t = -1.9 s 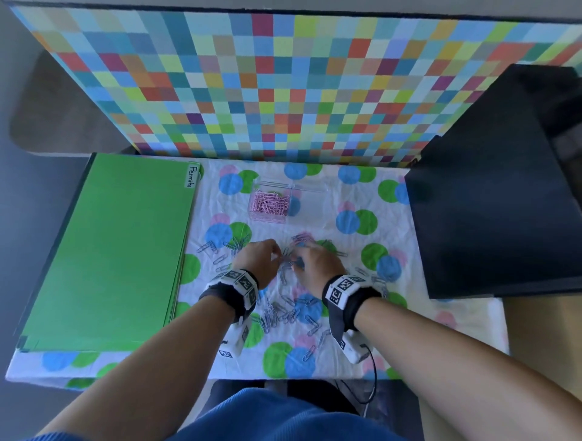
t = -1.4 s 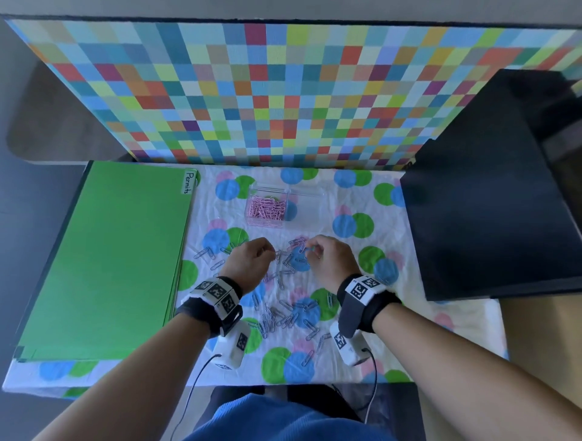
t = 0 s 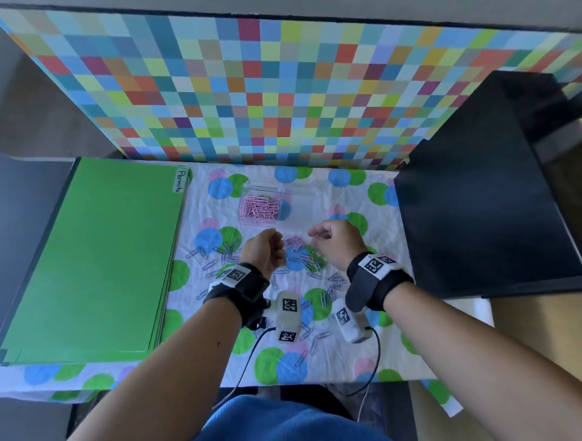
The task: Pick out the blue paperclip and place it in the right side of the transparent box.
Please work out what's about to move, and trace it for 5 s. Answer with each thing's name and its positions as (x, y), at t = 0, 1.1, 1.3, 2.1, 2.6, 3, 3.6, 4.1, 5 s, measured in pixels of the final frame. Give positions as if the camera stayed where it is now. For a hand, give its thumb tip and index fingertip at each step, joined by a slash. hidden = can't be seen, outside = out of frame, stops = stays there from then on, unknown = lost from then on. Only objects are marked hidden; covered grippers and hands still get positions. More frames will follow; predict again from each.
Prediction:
left hand: (273, 233)/(278, 239) (274, 242)/(272, 246) (278, 245)/(278, 240) (291, 242)/(283, 239) (282, 239)/(280, 242) (279, 240)/(290, 242) (254, 174)/(262, 183) (248, 192)/(256, 189) (225, 338)/(182, 285)
right hand: (317, 238)/(310, 237) (312, 256)/(311, 253) (305, 239)/(309, 247) (301, 247)/(291, 242) (303, 243)/(296, 247) (287, 239)/(282, 236) (383, 268)/(375, 256) (384, 275)/(386, 256) (368, 328)/(392, 293)

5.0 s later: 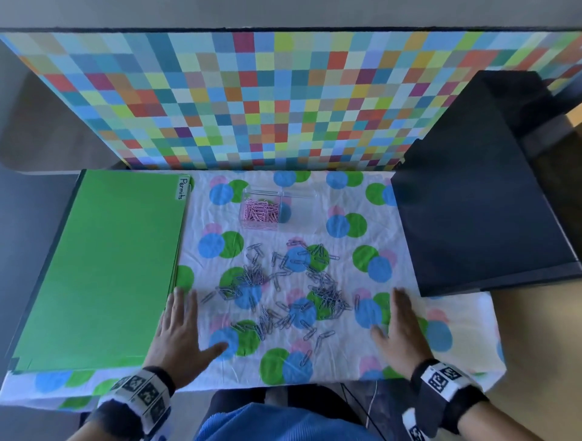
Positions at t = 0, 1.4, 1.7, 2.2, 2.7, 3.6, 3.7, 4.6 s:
pile of blue paperclips: (286, 293) (284, 299) (276, 300) (276, 300) (276, 300) (276, 300) (276, 268) (271, 292)
bunch of blue paperclips: hidden hidden (308, 290) (301, 268) (291, 211) (302, 213) stops
left hand: (231, 340)/(187, 290) (252, 262)/(239, 240) (234, 253)/(242, 255) (282, 246)/(300, 255) (288, 204)/(297, 201) (236, 255)/(236, 241) (244, 269)/(238, 242) (270, 286)/(278, 262)
right hand: (370, 326)/(393, 291) (318, 304)/(325, 262) (304, 297)/(300, 279) (295, 271)/(284, 267) (331, 254)/(334, 232) (304, 281)/(303, 245) (299, 282)/(293, 249) (285, 285)/(278, 270)

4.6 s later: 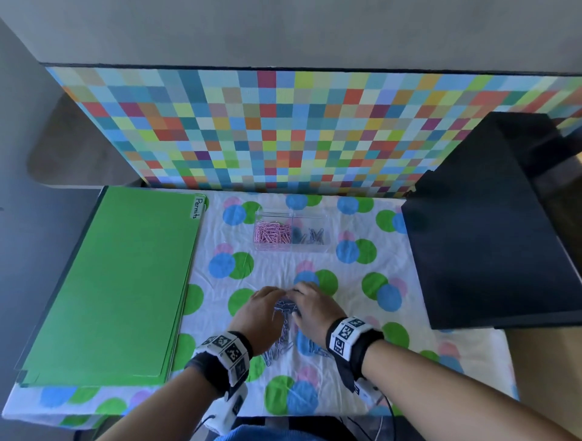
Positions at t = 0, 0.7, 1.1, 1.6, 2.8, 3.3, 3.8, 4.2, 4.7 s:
pile of blue paperclips: (284, 323) (296, 341) (296, 341) (296, 341) (296, 341) (296, 341) (282, 344) (294, 354) (294, 354)
bunch of blue paperclips: hidden (293, 275) (306, 237) (320, 236) hidden hidden hidden hidden hidden
bunch of blue paperclips: hidden hidden hidden hidden (317, 326) (303, 293) (269, 306) (269, 307) (296, 298)
left hand: (278, 309)/(287, 285) (286, 264)/(306, 269) (303, 228)/(313, 230) (301, 221)/(309, 222) (270, 310)/(271, 288) (288, 275)/(305, 284) (265, 286)/(283, 293) (269, 288)/(285, 296) (288, 280)/(302, 287)
right hand: (293, 310)/(287, 294) (290, 277)/(282, 267) (352, 275)/(346, 264) (342, 297)/(342, 275) (314, 327)/(309, 311) (296, 296)/(289, 291) (303, 331)/(289, 295) (315, 327)/(304, 319) (305, 297)/(291, 291)

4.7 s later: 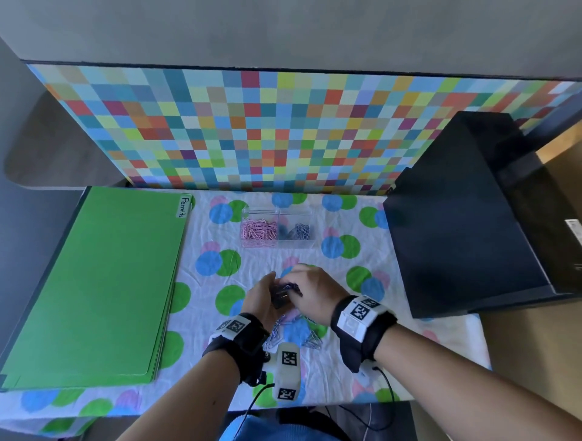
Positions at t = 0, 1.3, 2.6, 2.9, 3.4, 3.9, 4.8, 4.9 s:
pile of blue paperclips: (291, 335) (276, 323) (288, 338) (274, 343) stops
bunch of blue paperclips: hidden hidden hidden hidden (270, 286) (252, 296) (286, 282) (286, 278)
left hand: (275, 275)/(289, 281) (257, 329)/(264, 296) (271, 332)/(286, 314) (284, 293)/(286, 283) (269, 269)/(285, 275) (252, 275)/(267, 283) (282, 273)/(297, 273) (283, 267)/(298, 267)
right hand: (292, 290)/(278, 285) (317, 334)/(295, 302) (326, 351)/(312, 350) (315, 302)/(307, 305) (316, 282)/(299, 264) (347, 354)/(312, 334) (284, 282)/(276, 276) (287, 283)/(275, 274)

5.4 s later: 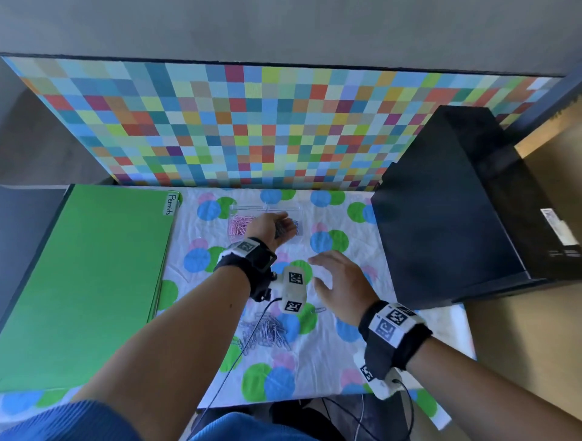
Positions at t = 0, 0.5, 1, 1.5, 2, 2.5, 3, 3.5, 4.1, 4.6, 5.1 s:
pile of blue paperclips: (266, 332) (266, 332) (266, 332) (266, 332) (266, 332) (266, 332) (266, 332) (266, 332) (266, 332) (251, 335) (243, 341)
bunch of blue paperclips: hidden hidden hidden hidden (254, 289) (240, 291) (246, 295) (264, 285) hidden hidden hidden
left hand: (284, 219)/(288, 219) (288, 206)/(283, 210) (248, 264)/(257, 258) (251, 294)/(260, 291) (253, 273)/(268, 278) (240, 282)/(249, 281) (246, 286)/(255, 287) (263, 271)/(276, 273) (284, 204)/(287, 210) (249, 332)/(254, 311) (242, 329)/(246, 316)
right hand: (316, 279)/(308, 261) (316, 290)/(310, 279) (278, 319)/(261, 289) (284, 315)/(283, 324) (299, 278)/(288, 256) (281, 332)/(272, 297) (295, 344)/(281, 333) (268, 285)/(259, 282) (339, 300)/(334, 281) (285, 344)/(269, 314) (261, 332)/(261, 329)

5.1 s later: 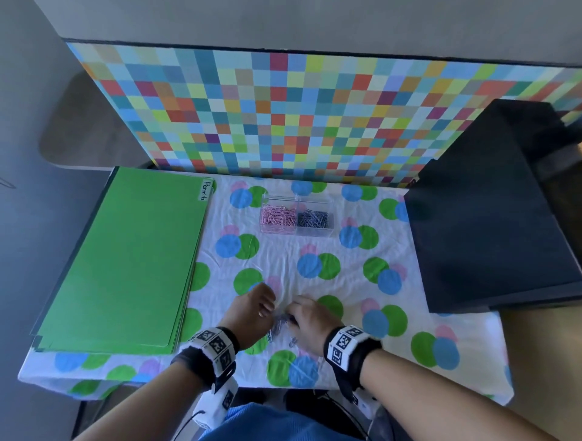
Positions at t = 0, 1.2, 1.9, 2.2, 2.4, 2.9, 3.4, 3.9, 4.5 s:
pile of blue paperclips: (280, 326) (249, 326) (282, 327) (296, 327) (296, 327) (296, 327) (285, 330) stops
bunch of blue paperclips: hidden (228, 290) (279, 267) (307, 222) (311, 218) hidden hidden hidden hidden
left hand: (269, 315)/(274, 303) (221, 275)/(235, 279) (279, 251)/(295, 254) (305, 212)/(314, 213) (308, 198)/(312, 206) (288, 264)/(294, 265) (267, 321)/(276, 317) (268, 316)/(280, 309) (262, 317)/(272, 309)
right hand: (287, 320)/(287, 317) (285, 342)/(276, 344) (285, 270)/(271, 262) (345, 247)/(339, 231) (350, 272)/(343, 257) (322, 339)/(313, 299) (324, 329)/(309, 298) (302, 329)/(295, 314) (293, 338)/(295, 337)

